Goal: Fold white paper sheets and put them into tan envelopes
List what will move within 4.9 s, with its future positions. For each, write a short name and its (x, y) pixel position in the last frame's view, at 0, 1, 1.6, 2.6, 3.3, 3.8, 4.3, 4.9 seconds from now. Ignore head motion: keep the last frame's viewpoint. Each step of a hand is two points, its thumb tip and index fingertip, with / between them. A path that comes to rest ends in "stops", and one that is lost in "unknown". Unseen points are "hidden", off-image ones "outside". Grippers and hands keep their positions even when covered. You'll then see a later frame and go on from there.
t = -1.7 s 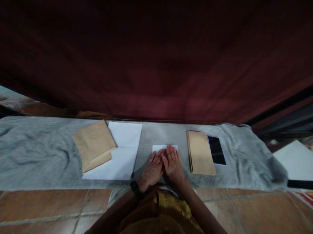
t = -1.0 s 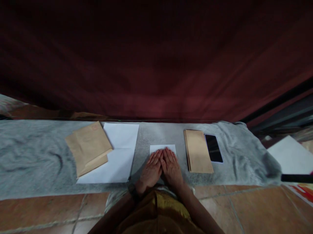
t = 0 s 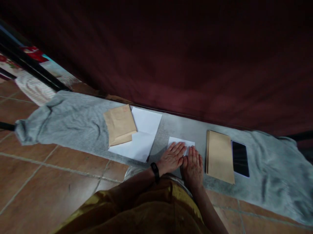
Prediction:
folded white paper sheet: (181, 149) (182, 148) (181, 148) (181, 148) (180, 149) (189, 147) (179, 146) (179, 146)
left hand: (184, 159)/(186, 149) (171, 149)/(174, 139) (173, 149)/(174, 138) (172, 150)/(173, 140) (173, 141)/(174, 141) (173, 134)/(174, 137) (170, 141)/(169, 129) (182, 156)/(186, 148)
right hand: (186, 161)/(186, 151) (175, 153)/(178, 142) (185, 152)/(192, 143) (186, 153)/(194, 144) (189, 154)/(194, 144) (192, 151)/(187, 144) (192, 154)/(194, 147) (187, 154)/(188, 145)

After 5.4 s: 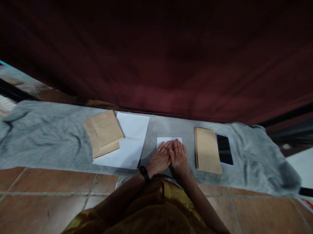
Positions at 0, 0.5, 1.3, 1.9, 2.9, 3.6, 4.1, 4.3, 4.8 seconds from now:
left hand: (171, 157)/(176, 147) (165, 152)/(162, 141) (167, 155)/(169, 144) (164, 142)/(165, 142) (162, 143)/(159, 133) (164, 145)/(167, 137) (167, 149)/(168, 139) (166, 149)/(164, 138) (163, 149)/(162, 139)
right hand: (172, 153)/(172, 143) (175, 153)/(180, 143) (172, 155)/(173, 144) (172, 156)/(173, 145) (183, 151)/(185, 143) (182, 152)/(181, 144) (172, 149)/(174, 140) (174, 150)/(178, 140) (171, 150)/(174, 140)

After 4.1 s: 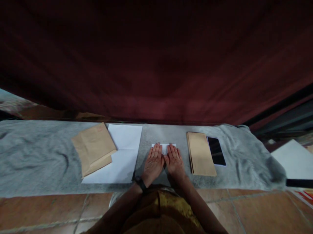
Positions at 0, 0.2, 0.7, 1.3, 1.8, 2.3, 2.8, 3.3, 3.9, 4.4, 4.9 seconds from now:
left hand: (161, 158)/(162, 147) (160, 157)/(158, 146) (158, 158)/(156, 147) (157, 159)/(156, 148) (160, 162)/(158, 150) (161, 160)/(160, 149) (163, 158)/(160, 147) (163, 160)/(161, 148) (160, 162)/(156, 150) (109, 156)/(109, 150) (114, 159)/(117, 158)
right hand: (167, 157)/(168, 147) (168, 158)/(172, 147) (166, 158)/(168, 147) (165, 159)/(170, 148) (171, 161)/(175, 150) (166, 161)/(167, 151) (171, 160)/(173, 150) (166, 159)/(168, 148) (168, 159)/(173, 148) stops

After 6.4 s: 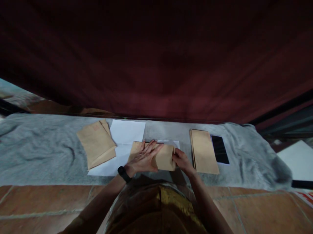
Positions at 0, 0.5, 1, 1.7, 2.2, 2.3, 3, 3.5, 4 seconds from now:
tan envelope: (153, 157) (152, 156) (153, 157) (157, 159) (157, 158) (157, 157) (138, 154) stops
left hand: (157, 172)/(162, 146) (159, 168)/(160, 145) (160, 168)/(164, 149) (154, 172)/(159, 148) (160, 171)/(165, 150) (159, 169)/(166, 149) (141, 162)/(143, 143) stops
right hand: (171, 155)/(170, 156) (175, 156)/(172, 155) (167, 158)/(164, 154) (172, 154)/(169, 153) (174, 153)/(168, 152) (174, 152)/(169, 151) (175, 148)/(178, 147) (185, 146)/(189, 149) (180, 147)/(179, 148)

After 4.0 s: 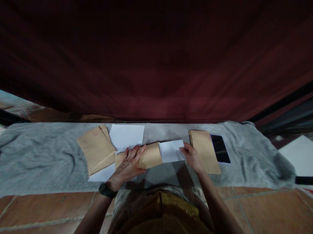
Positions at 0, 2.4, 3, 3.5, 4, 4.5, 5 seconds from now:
tan envelope: (139, 158) (164, 141) stops
left hand: (143, 168)/(144, 147) (168, 161)/(164, 152) (156, 160)/(158, 150) (154, 162)/(159, 154) (163, 155)/(165, 148) (171, 139)/(170, 130) (171, 150)/(173, 141)
right hand: (180, 149)/(179, 149) (173, 154)/(174, 152) (173, 161)/(174, 153) (173, 161)/(173, 154) (174, 160)/(173, 155) (172, 161)/(172, 154) (175, 159)/(173, 156)

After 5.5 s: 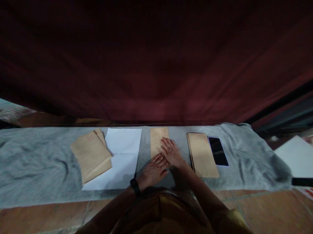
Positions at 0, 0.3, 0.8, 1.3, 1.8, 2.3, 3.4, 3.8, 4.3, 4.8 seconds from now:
left hand: (168, 172)/(171, 163) (168, 171)/(172, 161) (167, 169)/(171, 162) (166, 154)/(168, 147) (171, 139)/(169, 130) (170, 148)/(170, 139) (153, 168)/(161, 157) (170, 158)/(172, 150) (168, 146)/(167, 137) (159, 161)/(156, 150)
right hand: (163, 149)/(160, 141) (164, 138)/(164, 130) (167, 149)/(165, 140) (168, 172)/(166, 159) (169, 170)/(166, 159) (169, 170)/(166, 160) (167, 176)/(163, 164) stops

